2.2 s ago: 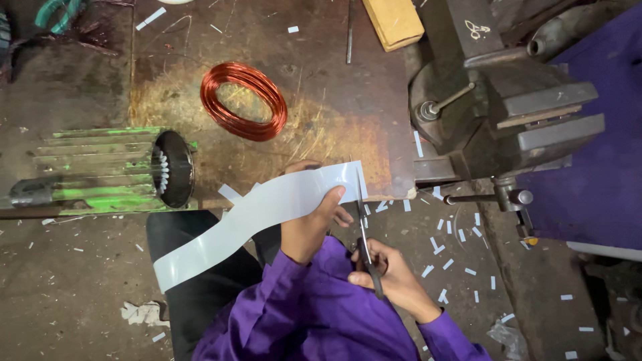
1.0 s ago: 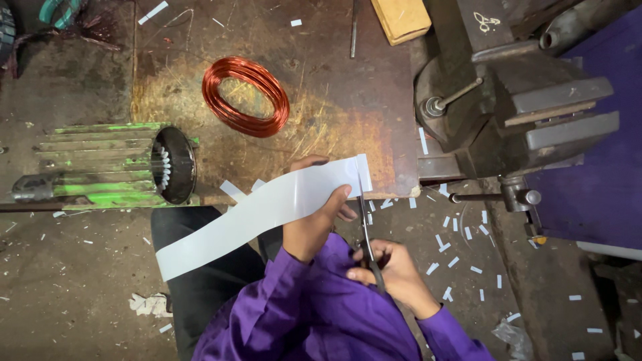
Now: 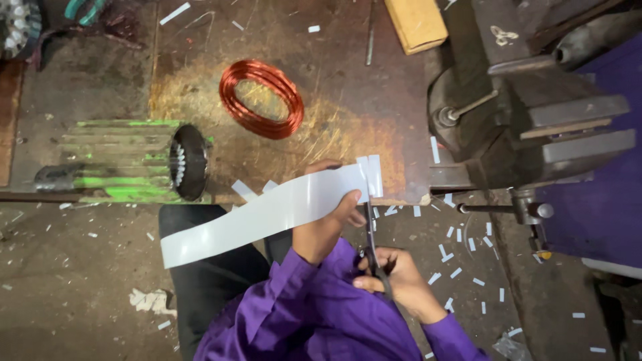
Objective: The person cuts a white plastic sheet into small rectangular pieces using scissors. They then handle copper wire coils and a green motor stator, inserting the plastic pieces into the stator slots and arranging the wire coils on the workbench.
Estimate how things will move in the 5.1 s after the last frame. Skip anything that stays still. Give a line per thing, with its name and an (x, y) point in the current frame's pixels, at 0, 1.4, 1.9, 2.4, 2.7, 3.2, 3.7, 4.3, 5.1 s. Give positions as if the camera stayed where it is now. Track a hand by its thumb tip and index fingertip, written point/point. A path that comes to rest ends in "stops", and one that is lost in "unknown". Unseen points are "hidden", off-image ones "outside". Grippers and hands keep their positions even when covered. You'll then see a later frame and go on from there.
white plastic sheet: (266, 214) (270, 214) (256, 214) (256, 202) (264, 194) (269, 192) (295, 185) (300, 184) (304, 184)
large black-handled scissors: (371, 246) (371, 238) (361, 227) (365, 226) (368, 225) (369, 227) (370, 229) (373, 226) (374, 222)
left hand: (355, 194)/(337, 162) (354, 198)/(339, 167) (335, 192)/(321, 169) (303, 180)/(292, 164) (344, 183)/(329, 156) (352, 178)/(336, 146) stops
right hand: (354, 282)/(360, 268) (354, 282)/(358, 255) (351, 274)/(356, 251) unknown

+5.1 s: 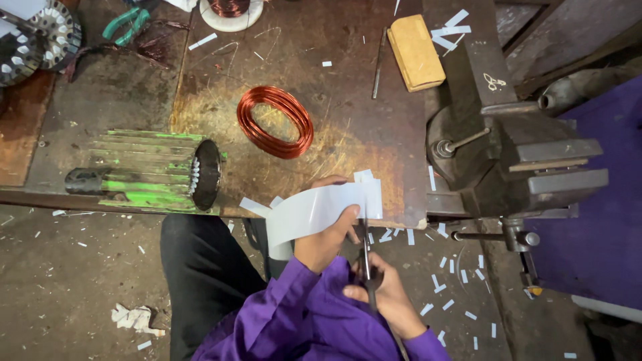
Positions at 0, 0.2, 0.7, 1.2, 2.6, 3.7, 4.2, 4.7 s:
right hand: (348, 295)/(359, 281) (342, 297)/(351, 284) (347, 296)/(350, 266) (342, 293)/(348, 273) (341, 296)/(348, 274) (341, 298)/(348, 282) (344, 296)/(349, 275) (343, 299)/(348, 269)

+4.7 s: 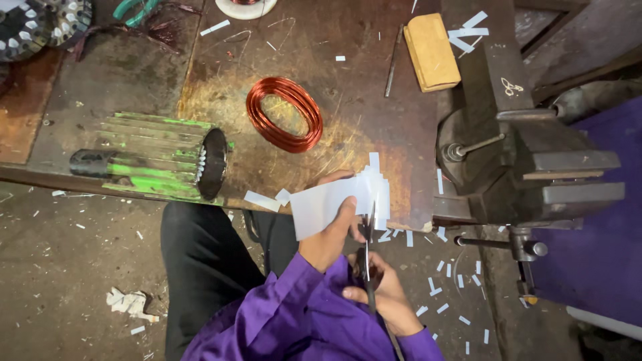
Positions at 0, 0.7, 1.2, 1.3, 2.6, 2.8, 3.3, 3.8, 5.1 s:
white plastic sheet: (327, 206) (331, 203) (338, 201) (338, 201) (345, 202) (345, 202) (351, 200) (351, 198) (356, 198)
right hand: (345, 292)/(352, 262) (344, 289)/(353, 271) (344, 290)/(355, 261) (344, 292)/(354, 262) (346, 290)/(353, 271) (343, 294)/(348, 276) (343, 291)/(349, 264) stops

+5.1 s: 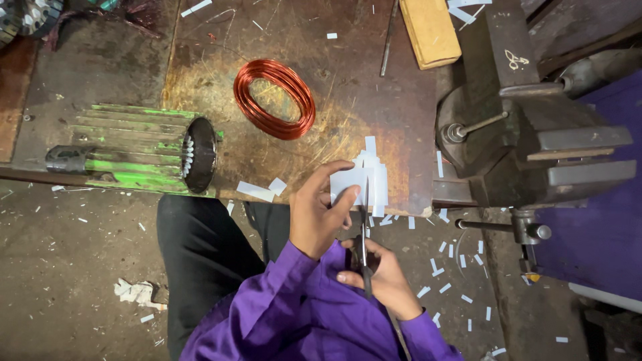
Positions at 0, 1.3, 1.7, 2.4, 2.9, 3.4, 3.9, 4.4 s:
white plastic sheet: (349, 185) (356, 183) (360, 185) (359, 186) (371, 190) (405, 186) hidden hidden
large black-handled scissors: (364, 241) (364, 240) (364, 242) (363, 244) (377, 238) (399, 245) (435, 195) (337, 163)
left hand: (355, 191)/(350, 167) (355, 189)/(355, 162) (354, 188)/(335, 149) (355, 188)/(339, 157) (369, 191)/(356, 162) (401, 189)/(390, 157) (313, 175)/(308, 151) (334, 222)/(339, 222)
right hand: (339, 279)/(344, 249) (339, 280)/(344, 263) (335, 278)/(343, 247) (340, 283)/(343, 258) (349, 273)/(362, 251) (372, 275)/(378, 263) (406, 225)/(454, 222) (326, 155)/(342, 130)

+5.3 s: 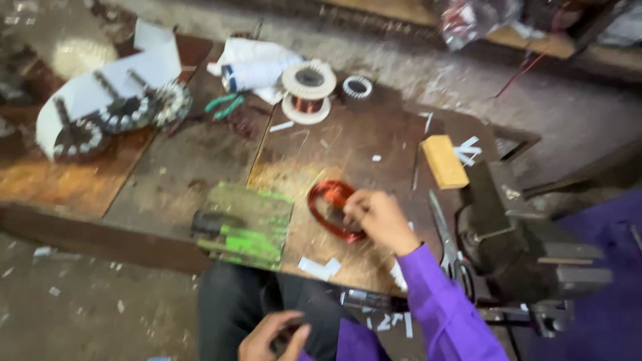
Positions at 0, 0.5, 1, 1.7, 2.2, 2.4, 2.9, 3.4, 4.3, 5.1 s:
copper wire coil: (339, 211) (336, 296) (322, 315) (317, 314) (318, 304) (322, 300) (340, 274) (343, 268) (327, 294) (347, 269)
left hand: (301, 325)/(297, 311) (293, 291)/(300, 315) (279, 307)/(280, 343) (270, 310)/(272, 348) (267, 300)/(277, 337) (272, 292)/(281, 329) (325, 297)/(324, 278) (333, 284)/(327, 266) (311, 302)/(316, 293) (323, 285)/(330, 274)
right hand: (348, 211)/(346, 212) (335, 328)/(334, 315) (336, 292)/(331, 286) (378, 285)/(374, 273) (354, 285)/(352, 279) (357, 291)/(347, 281) (366, 275)/(358, 272) (360, 272)/(358, 261) (392, 241)/(398, 241) (356, 303)/(362, 294)

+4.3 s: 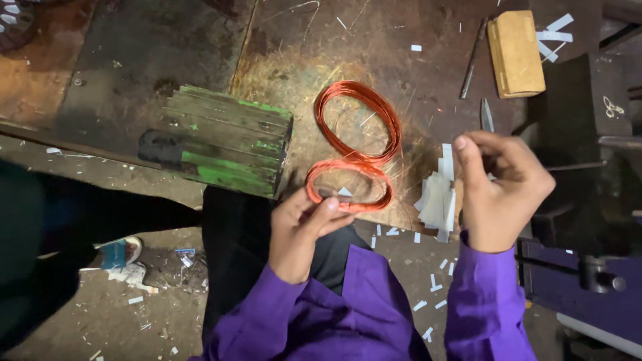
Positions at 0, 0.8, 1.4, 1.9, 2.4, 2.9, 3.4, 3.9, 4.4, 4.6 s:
copper wire coil: (349, 186) (380, 167) (439, 152) (384, 191) (314, 256) (351, 218) (354, 217) (348, 213) (347, 219) (343, 225)
left hand: (333, 200)/(340, 189) (352, 187)/(363, 173) (372, 164)/(385, 160) (357, 264)/(374, 247) (257, 247)/(261, 288) (270, 209)/(285, 264) (273, 209)/(289, 263) (270, 208)/(287, 255) (276, 215)/(290, 260) (279, 222)/(292, 263)
right hand: (460, 140)/(468, 141) (393, 214)/(405, 207) (461, 158)/(466, 144) (423, 223)/(427, 213) (381, 255)/(400, 231) (399, 207)/(421, 189) (365, 190)/(376, 179) (380, 215)/(392, 203) (377, 164)/(378, 150) (375, 162)/(370, 145)

